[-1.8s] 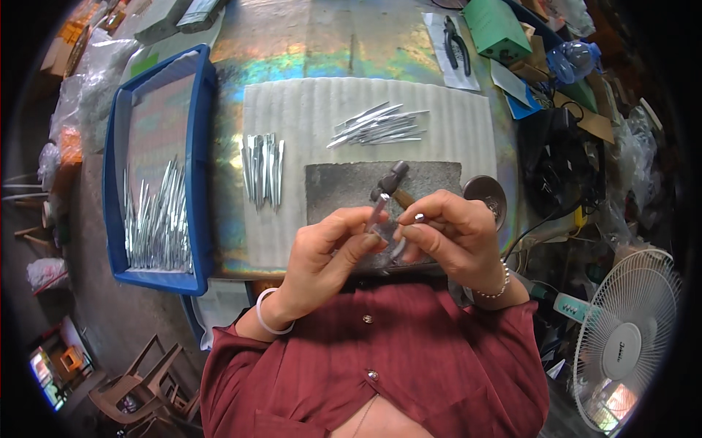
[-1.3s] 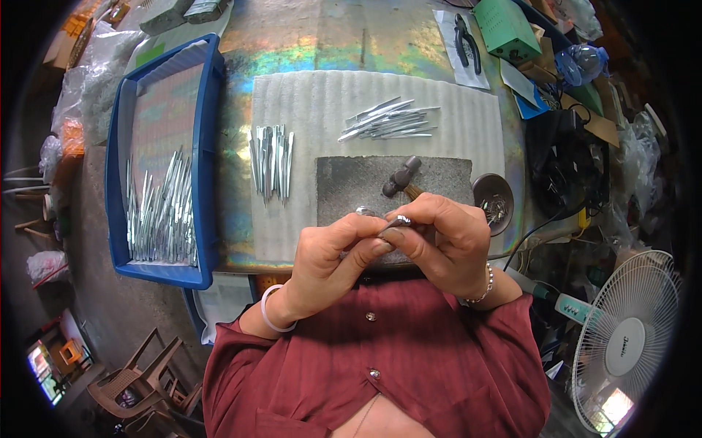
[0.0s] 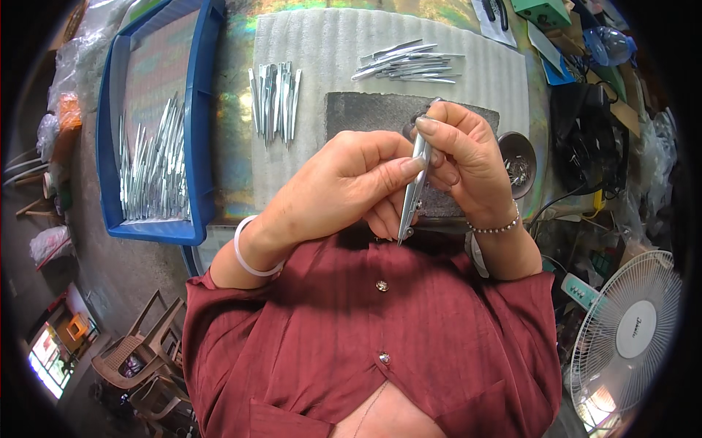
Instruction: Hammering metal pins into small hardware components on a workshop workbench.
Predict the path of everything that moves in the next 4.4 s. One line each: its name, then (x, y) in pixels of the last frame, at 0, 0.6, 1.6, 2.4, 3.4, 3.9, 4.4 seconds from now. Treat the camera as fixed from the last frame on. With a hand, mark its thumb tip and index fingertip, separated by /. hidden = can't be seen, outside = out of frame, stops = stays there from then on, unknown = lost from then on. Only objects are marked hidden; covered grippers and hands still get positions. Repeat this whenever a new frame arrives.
slim silver metal leg: (408, 197) (418, 214) (327, 156) (344, 154) stops
slim silver metal leg with screw tip: (420, 181) (431, 194) (524, 101) (492, 77) stops
wooden-handled ball-peen hammer: (415, 125) (415, 125) (415, 125) (455, 147) (458, 149) stops
left hand: (420, 160)/(426, 177) (436, 173)/(426, 196) (358, 182)/(351, 170) (371, 169)/(372, 164) stops
right hand: (428, 120)/(434, 140) (448, 140)/(449, 158) (533, 58)/(527, 68) (456, 181)/(461, 140) (458, 177)/(459, 144) (460, 173)/(461, 143) (461, 172)/(461, 143)

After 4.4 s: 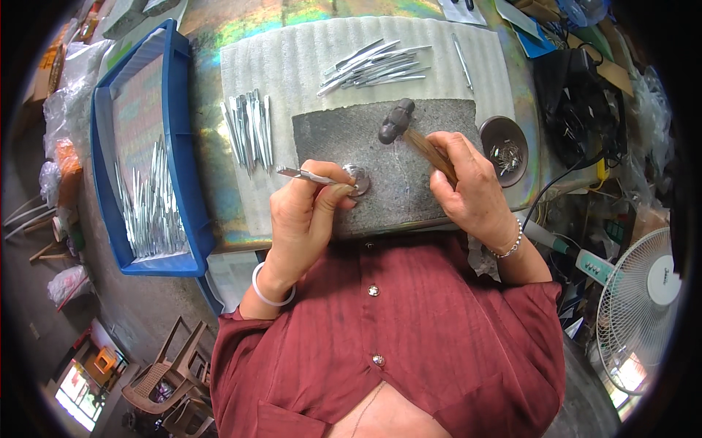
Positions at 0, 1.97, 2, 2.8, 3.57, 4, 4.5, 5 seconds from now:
slim silver metal leg: (314, 177) (370, 198) (369, 198) (366, 196) (263, 164) (287, 148) (306, 138) (332, 167)
slim silver metal leg with screw tip: (463, 62) (463, 62) (463, 62) (463, 62) (463, 62) (463, 62) (464, 61) (461, 48)
wooden-handled ball-peen hammer: (428, 150) (256, 394) (268, 392) (377, 322) (406, 160) stops
left hand: (344, 184)/(342, 182) (359, 198)/(363, 191) (358, 198)/(363, 191) (353, 196)/(361, 186) (277, 164)/(298, 172) (306, 157)/(314, 145) (330, 159)/(326, 135) (350, 199)/(352, 164)
right hand: (441, 170)/(435, 141) (424, 259)/(408, 222) (434, 265)/(419, 230) (482, 298)/(464, 268) (442, 170)/(433, 133) (477, 75)/(478, 58) (459, 47)/(460, 31) (464, 53)/(462, 37)

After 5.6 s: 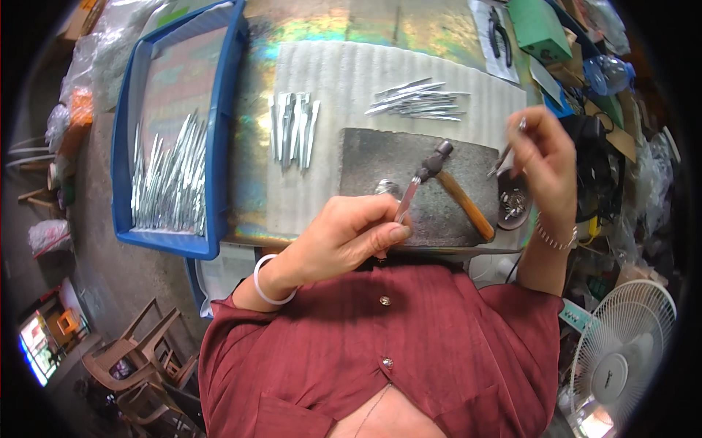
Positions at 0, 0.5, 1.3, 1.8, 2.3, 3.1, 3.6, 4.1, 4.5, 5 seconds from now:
slim silver metal leg: (403, 208) (409, 226) (419, 227) (417, 234) (415, 241) (434, 248) (457, 253) (441, 244) (429, 245) (422, 246)
slim silver metal leg with screw tip: (506, 151) (433, 215) (438, 215) (433, 214) (422, 229) (448, 233) (471, 235) (456, 230) (444, 230) (437, 230)
left hand: (404, 235)/(405, 226) (411, 243)/(416, 221) (420, 246)/(421, 227) (421, 246)/(423, 232) (430, 214)/(424, 222) (466, 225)/(449, 233) (488, 227)/(464, 239) (477, 214)/(452, 229) (464, 214)/(438, 231) (453, 213)/(429, 228)
right hand: (508, 139)/(507, 130) (430, 218)/(429, 210) (432, 226)/(426, 213) (427, 223)/(434, 223) (432, 176)/(441, 194) (470, 190)/(470, 203) (496, 197)/(491, 206) (484, 191)/(478, 204) (473, 189)/(468, 206) (466, 189)/(461, 206)

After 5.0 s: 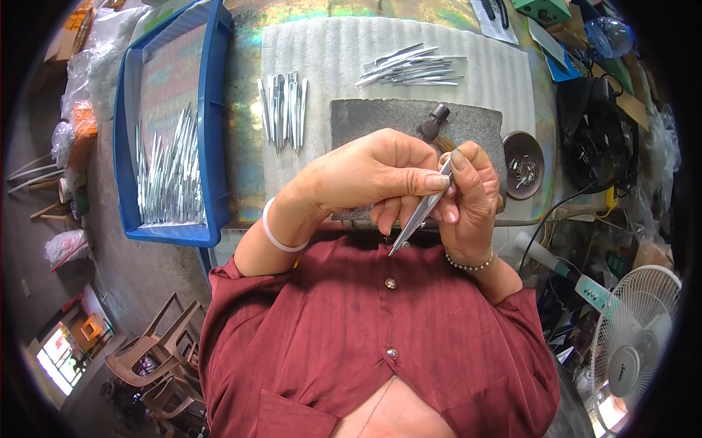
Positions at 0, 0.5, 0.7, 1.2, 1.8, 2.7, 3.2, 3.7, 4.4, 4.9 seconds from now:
slim silver metal leg: (417, 217) (412, 218) (411, 216) (359, 175) (392, 174) (379, 207) (376, 211) (375, 214) (365, 213) (362, 213)
slim silver metal leg with screw tip: (433, 199) (427, 202) (426, 200) (511, 87) (503, 72) stops
left hand: (447, 179)/(424, 197) (443, 182)/(427, 206) (441, 181)/(425, 203) (362, 158)/(359, 164) (365, 166)/(371, 164) (379, 216)/(385, 217) (382, 220)/(385, 216) (380, 216)/(388, 214) (367, 217)/(386, 215) (362, 214)/(382, 214)
right hand: (462, 153)/(459, 172) (457, 157)/(456, 172) (456, 156)/(454, 171) (509, 44)/(508, 52) (417, 202)/(411, 175) (380, 171)/(381, 179) (375, 170)/(370, 179) (377, 170)/(370, 180) (363, 172)/(357, 182) (363, 168)/(353, 179)

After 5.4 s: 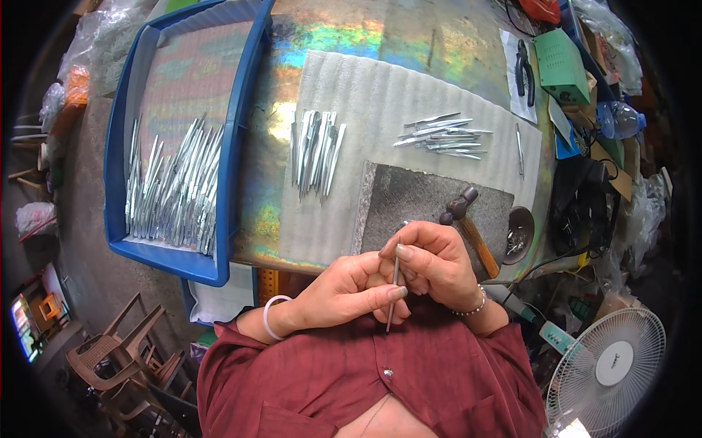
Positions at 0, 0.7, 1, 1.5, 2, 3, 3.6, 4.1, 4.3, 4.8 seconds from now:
slim silver metal leg: (394, 287) (386, 290) (384, 291) (382, 290) (376, 284) (380, 288) (402, 303) (417, 296) stops
left hand: (397, 290)/(405, 288) (390, 290)/(406, 289) (388, 293)/(402, 289) (387, 290)/(393, 290) (374, 288)/(385, 231) (375, 286)/(393, 244) (401, 304)/(410, 295) (416, 298)/(423, 284) (418, 296)/(425, 277) (414, 298)/(421, 278)
right hand: (404, 247)/(389, 254) (391, 252)/(381, 253) (390, 252)/(378, 255) (389, 249)/(374, 245) (400, 240)/(390, 219) (396, 247)/(382, 233) (416, 271)/(408, 270) (429, 267)/(419, 265) (431, 263)/(417, 260) (428, 269)/(412, 266)

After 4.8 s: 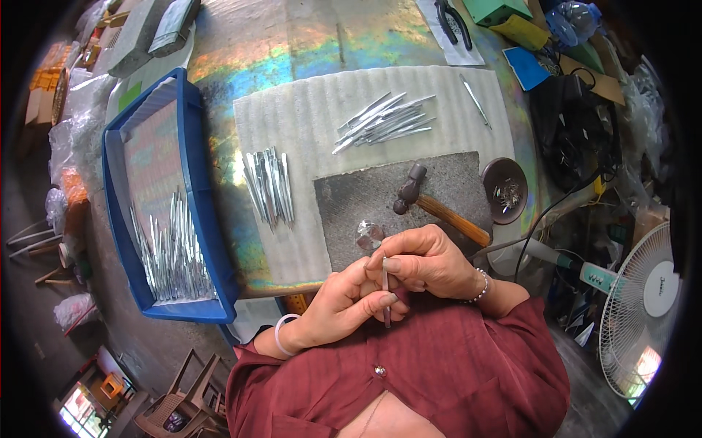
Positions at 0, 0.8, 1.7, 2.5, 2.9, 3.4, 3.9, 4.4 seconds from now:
slim silver metal leg: (386, 290) (338, 299) (345, 295) (346, 294) (350, 291) (344, 287) (338, 283) (332, 280)
black-handled pliers: (452, 21) (452, 21) (452, 21) (452, 21) (452, 21) (452, 21) (452, 21) (468, 19)
left hand: (389, 293)/(396, 270) (338, 297)/(350, 286) (351, 297)/(354, 283) stops
right hand: (388, 262)/(373, 264) (328, 271)/(314, 269) (339, 260)/(327, 258) (339, 262)/(331, 262) (343, 264)/(332, 259) (460, 211)/(447, 194) (452, 36)/(465, 20) (466, 15)/(473, 16)

